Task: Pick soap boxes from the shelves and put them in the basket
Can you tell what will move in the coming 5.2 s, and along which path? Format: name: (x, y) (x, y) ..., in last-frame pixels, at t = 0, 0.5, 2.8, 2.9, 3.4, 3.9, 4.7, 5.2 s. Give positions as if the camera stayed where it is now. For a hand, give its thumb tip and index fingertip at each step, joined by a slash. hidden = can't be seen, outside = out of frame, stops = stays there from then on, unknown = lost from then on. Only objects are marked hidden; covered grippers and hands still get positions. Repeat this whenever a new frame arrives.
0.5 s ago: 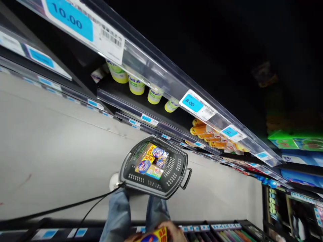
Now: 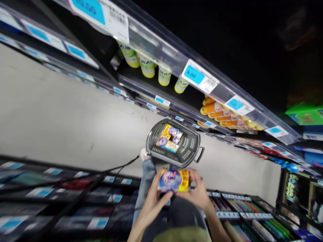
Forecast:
yellow and blue OMO soap pack: (174, 180) (224, 195) hidden hidden hidden hidden hidden hidden
left hand: (167, 189)/(161, 171) (205, 190)/(195, 160) (199, 217)/(210, 202) (200, 216)/(212, 202) (205, 212)/(214, 198) (204, 204)/(211, 190) (171, 182)/(178, 172) (174, 186)/(180, 177)
right hand: (175, 197)/(183, 171) (248, 238)/(241, 176) (301, 128)/(301, 100) (306, 129)/(307, 95) (289, 119)/(291, 90) unknown

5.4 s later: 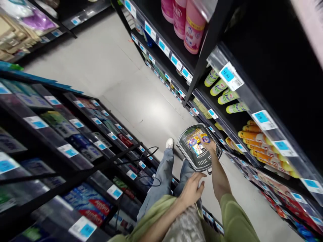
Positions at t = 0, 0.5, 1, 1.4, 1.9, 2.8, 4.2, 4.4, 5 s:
yellow and blue OMO soap pack: (205, 139) (213, 176) hidden hidden hidden outside outside outside outside
left hand: (202, 182)/(208, 177) (216, 171)/(215, 158) unknown
right hand: (204, 143)/(209, 141) (220, 180)/(221, 169) unknown

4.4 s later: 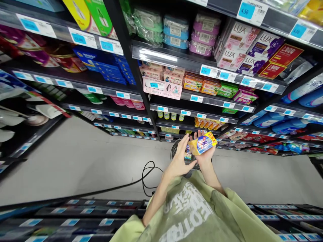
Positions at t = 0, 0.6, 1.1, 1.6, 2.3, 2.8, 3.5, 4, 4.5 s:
yellow and blue OMO soap pack: (203, 143) (197, 143) (192, 141) (194, 141) (189, 151) (189, 152) (192, 149) (191, 147) (186, 145)
left hand: (195, 159)/(192, 138) (191, 150)/(184, 134) (181, 145)/(177, 136) (185, 145)/(180, 135) (185, 163)/(175, 137) (185, 163)/(176, 139) (188, 160)/(179, 135) (189, 158)/(178, 133) (179, 143)/(175, 134)
right hand: (214, 138)/(202, 133) (211, 137)/(202, 132) (196, 144)/(203, 133) (200, 142)/(205, 132) (189, 167)/(196, 141) (189, 170)/(197, 143) (191, 167)/(199, 141) (203, 141)/(193, 140) (192, 145)/(190, 138)

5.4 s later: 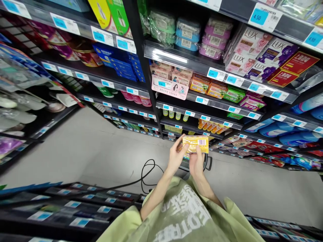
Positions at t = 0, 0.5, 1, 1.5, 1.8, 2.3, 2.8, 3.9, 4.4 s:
yellow and blue OMO soap pack: (195, 145) (197, 143) (197, 142) (196, 142) (195, 142) (195, 142) (198, 146) (203, 146) (205, 141)
left hand: (189, 144)/(186, 134) (186, 138)/(187, 134) (186, 136)/(187, 132) (186, 136)/(186, 132) (185, 137)/(185, 133) (194, 151)/(184, 132) (195, 159)/(189, 137) (206, 148)/(196, 141) (205, 142)/(197, 134)
right hand: (195, 144)/(196, 138) (202, 143)/(198, 137) (202, 142)/(199, 136) (200, 142)/(198, 136) (199, 142)/(197, 136) (208, 143)/(196, 136) (212, 146)/(202, 140) (202, 150)/(206, 139) (208, 145)/(208, 144)

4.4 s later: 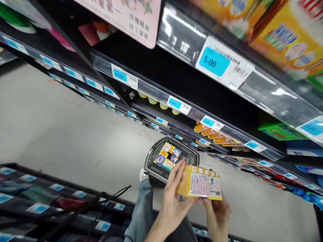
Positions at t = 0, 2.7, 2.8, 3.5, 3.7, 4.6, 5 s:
yellow and blue OMO soap pack: (200, 183) (256, 105) (259, 107) hidden hidden hidden hidden
yellow and blue OMO soap pack: (175, 156) (175, 156) (175, 156) (175, 156) (173, 155) (167, 149) (152, 176)
left hand: (199, 196)/(186, 163) (239, 106)/(238, 92) (240, 112)/(237, 98) (169, 201)/(180, 190) (158, 207)/(168, 195) (137, 204)/(149, 192) (126, 199)/(109, 179)
right hand: (203, 193)/(206, 183) (276, 108)/(264, 99) (274, 122)/(273, 107) (169, 151)/(172, 149) unknown

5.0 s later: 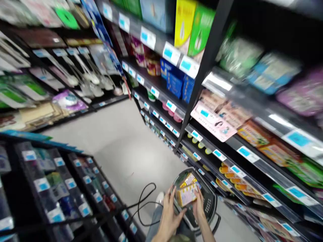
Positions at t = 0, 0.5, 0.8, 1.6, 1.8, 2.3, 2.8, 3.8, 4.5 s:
yellow and blue OMO soap pack: (188, 194) (196, 210) outside hidden hidden outside hidden hidden outside
left hand: (179, 203)/(175, 185) (192, 217)/(189, 190) (220, 229)/(212, 193) unknown
right hand: (194, 185)/(193, 179) (205, 228)/(199, 204) outside/(236, 220) unknown

